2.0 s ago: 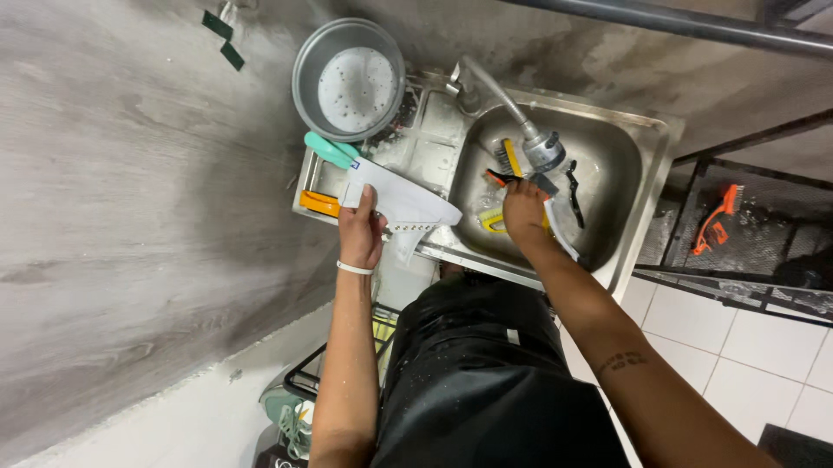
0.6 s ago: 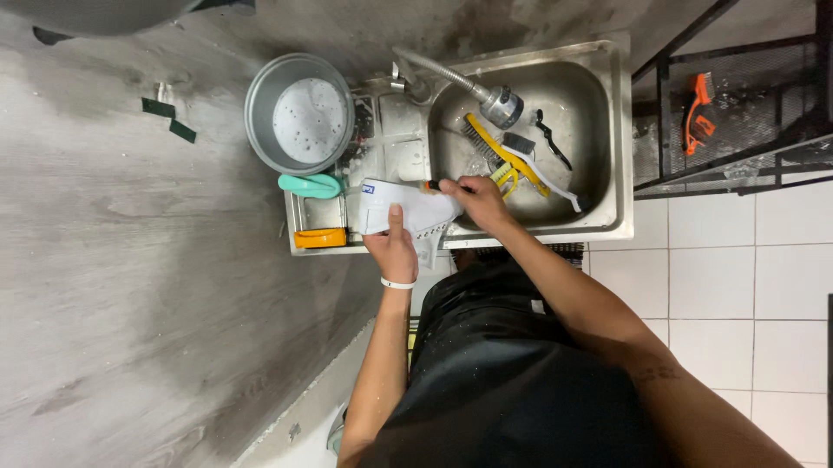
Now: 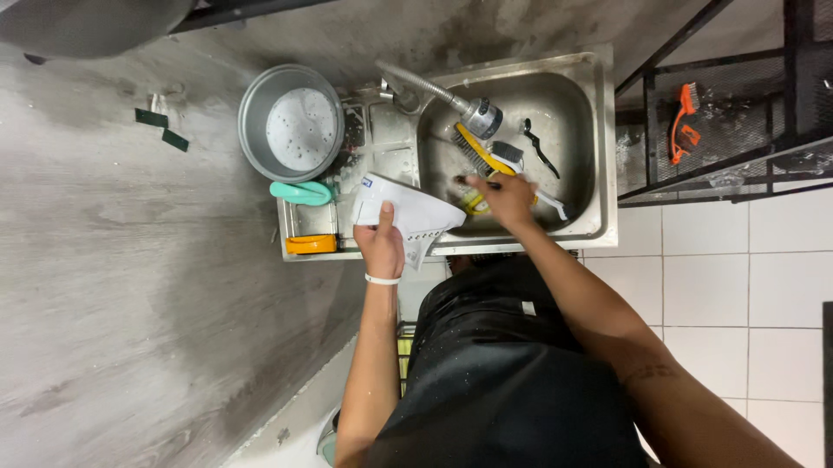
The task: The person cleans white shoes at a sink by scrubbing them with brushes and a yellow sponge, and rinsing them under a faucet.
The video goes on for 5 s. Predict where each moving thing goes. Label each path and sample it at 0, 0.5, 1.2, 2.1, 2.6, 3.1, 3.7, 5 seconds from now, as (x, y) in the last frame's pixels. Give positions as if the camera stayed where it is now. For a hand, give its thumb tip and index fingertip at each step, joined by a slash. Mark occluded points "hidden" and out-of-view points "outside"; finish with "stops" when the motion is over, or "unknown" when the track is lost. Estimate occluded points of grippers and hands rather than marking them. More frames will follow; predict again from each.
white sneaker: (407, 213) (483, 176) (491, 171) (494, 163) (500, 171) (490, 185) (460, 171) (418, 201)
small black and orange brush: (479, 182) (525, 164) hidden hidden hidden (553, 207) (538, 187) (512, 173)
left hand: (388, 200)/(374, 187) (465, 131)/(465, 119) (470, 137)/(483, 139) (480, 150)/(481, 148) (494, 169)/(485, 163) (521, 184)/(504, 180) (468, 154)/(446, 172) (461, 174)/(443, 190)
right hand: (471, 177)/(491, 190) (533, 165)/(532, 163) (493, 128)/(488, 111) (526, 173)/(517, 154) (527, 186)/(522, 172) (447, 157)/(460, 136) (510, 148)/(505, 149) (512, 161)/(522, 179)

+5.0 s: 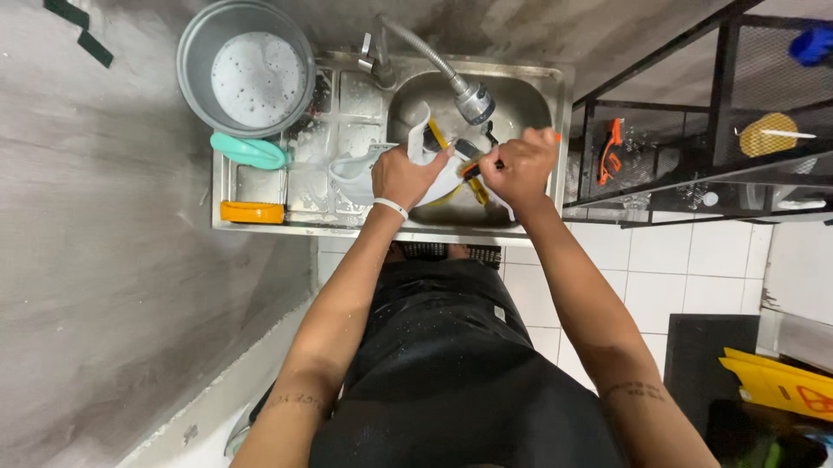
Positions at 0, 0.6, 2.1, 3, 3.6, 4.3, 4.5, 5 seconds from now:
white sneaker: (397, 175) (380, 163) (427, 141) (353, 152) (333, 173) (376, 186) (366, 186) (330, 168)
small black and orange brush: (497, 161) (461, 176) (499, 173) (504, 180) (495, 175) (484, 171) stops
yellow scrub brush with loop handle: (436, 190) (436, 190) (436, 190) (436, 190) (436, 190) (436, 190) (436, 190) (411, 165)
left hand: (449, 154)/(422, 169) (445, 154)/(419, 164) (449, 117)/(429, 128) (342, 116)/(335, 113) (284, 147)/(292, 140) (366, 169)/(351, 157) (372, 177)/(376, 190) (347, 133)/(359, 160)
right hand: (496, 150)/(502, 169) (453, 165)/(465, 179) (514, 169)/(509, 189) (506, 185)/(504, 194) (495, 185)/(502, 183) (401, 179)/(405, 168) (419, 165)/(412, 164) (415, 168)/(421, 160)

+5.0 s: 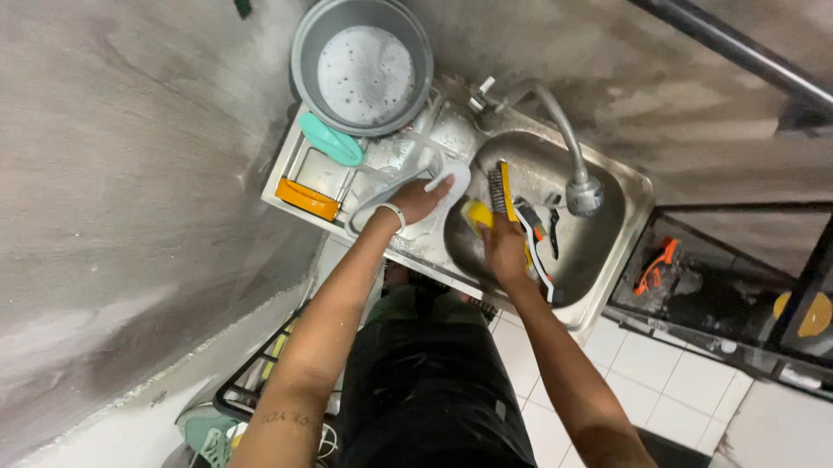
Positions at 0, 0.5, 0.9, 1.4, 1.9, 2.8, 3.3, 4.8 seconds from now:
white sneaker: (416, 198) (416, 181) (421, 182) (423, 166) stops
yellow scrub brush with loop handle: (480, 216) (388, 66) (463, 147) (469, 168) (453, 178) (466, 168) (444, 194) (418, 212)
left hand: (454, 176)/(443, 199) (424, 157)/(433, 159) (415, 149)/(444, 166) (430, 152)/(441, 168) (440, 165)/(429, 160) (436, 158)/(431, 166) (424, 153)/(428, 157) (416, 143)/(435, 164)
right hand: (483, 220)/(490, 214) (375, 48)/(385, 46) (445, 164)/(459, 162) (449, 185)/(466, 190) (432, 204)/(439, 194) (435, 185)/(455, 186) (421, 222)/(437, 217) (382, 241)/(397, 226)

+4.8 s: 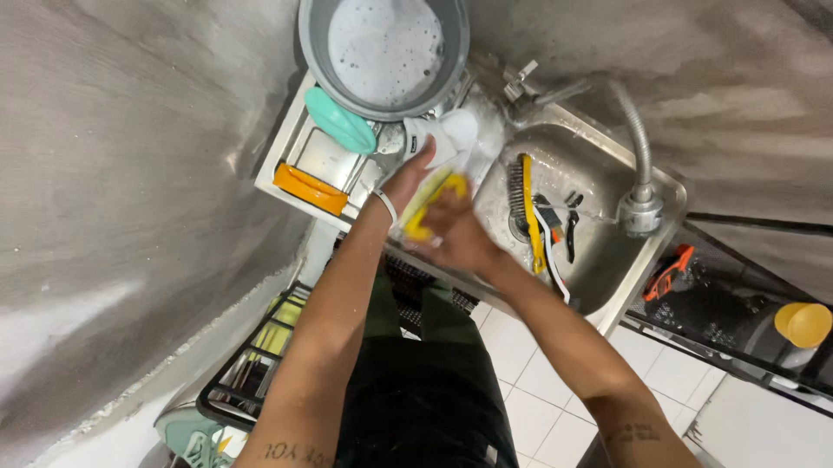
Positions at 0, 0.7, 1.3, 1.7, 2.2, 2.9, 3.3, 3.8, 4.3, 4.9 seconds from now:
white sneaker: (436, 153) (440, 154) (440, 156) (436, 163) (433, 172) (491, 219) (501, 242) (410, 241) (376, 234) (406, 223)
yellow scrub brush with loop handle: (435, 204) (465, 202) (436, 260) (470, 240) (518, 265) (532, 256) (536, 261) (432, 235) (415, 209) (392, 43)
left hand: (437, 125)/(453, 146) (436, 125)/(459, 163) (453, 177)/(440, 177) (449, 182)/(435, 185) (442, 236)/(414, 229) (509, 240)/(491, 258) (488, 234)/(496, 263) (372, 236)/(396, 221) (320, 231)/(354, 229) (392, 224)/(381, 213)
right hand: (398, 240)/(415, 222) (428, 220)/(442, 215) (402, 283)/(424, 279) (437, 259)/(458, 254) (494, 271)/(508, 280) (537, 254)/(534, 267) (555, 250)/(546, 279) (459, 218)/(451, 239) (430, 180)/(431, 209) (395, 67)/(402, 26)

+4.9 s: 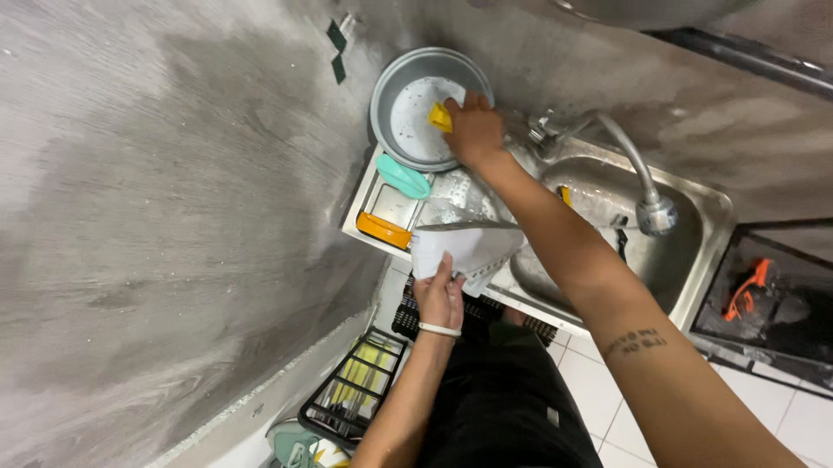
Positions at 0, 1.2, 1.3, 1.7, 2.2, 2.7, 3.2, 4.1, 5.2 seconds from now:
white sneaker: (462, 250) (474, 248) (472, 248) (471, 233) (495, 214) (487, 224) (498, 222) (508, 221) (499, 217)
yellow scrub brush with loop handle: (442, 118) (510, 239) (516, 242) (533, 228) (495, 216) (516, 210) (488, 227) (487, 253) (474, 251)
left hand: (451, 250)/(441, 244) (446, 244)/(456, 255) (450, 246)/(456, 259) (436, 229)/(442, 237) (476, 188)/(496, 200) (492, 195)/(507, 206) (459, 187)/(495, 198) (485, 205)/(508, 220) (470, 203)/(496, 215)
right hand: (446, 135)/(449, 106) (508, 249)/(511, 238) (508, 252)/(515, 236) (521, 236)/(541, 215) (485, 232)/(492, 207) (501, 219)/(513, 199) (490, 240)/(484, 215) (492, 260)/(476, 249) (480, 260)/(471, 244)

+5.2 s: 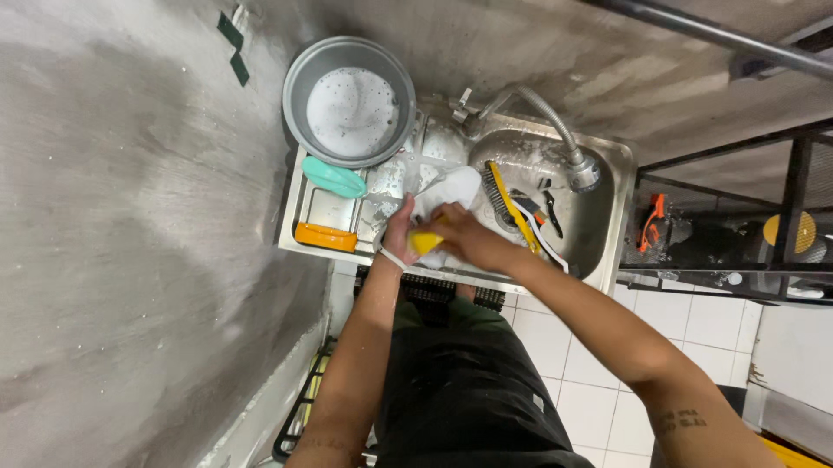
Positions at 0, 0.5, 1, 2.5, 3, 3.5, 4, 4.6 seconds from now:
white sneaker: (440, 202) (444, 197) (421, 228) (430, 248) (438, 254) (442, 257) (425, 260) (422, 247)
yellow scrub brush with loop handle: (424, 241) (425, 224) (469, 146) (465, 169) (438, 197) (470, 179) (455, 192) (459, 180)
left hand: (409, 193)/(436, 200) (412, 182)/(443, 193) (423, 238)/(396, 234) (429, 158)/(445, 186) (445, 157)/(461, 176) (453, 204)/(445, 217) (445, 218)/(446, 220) (451, 192)/(441, 202)
right hand: (432, 248)/(419, 234) (428, 222)/(423, 208) (465, 152)/(483, 141) (446, 201)/(463, 186) (428, 238)/(441, 213) (456, 188)/(480, 185) (445, 206)/(463, 197) (455, 173)/(466, 191)

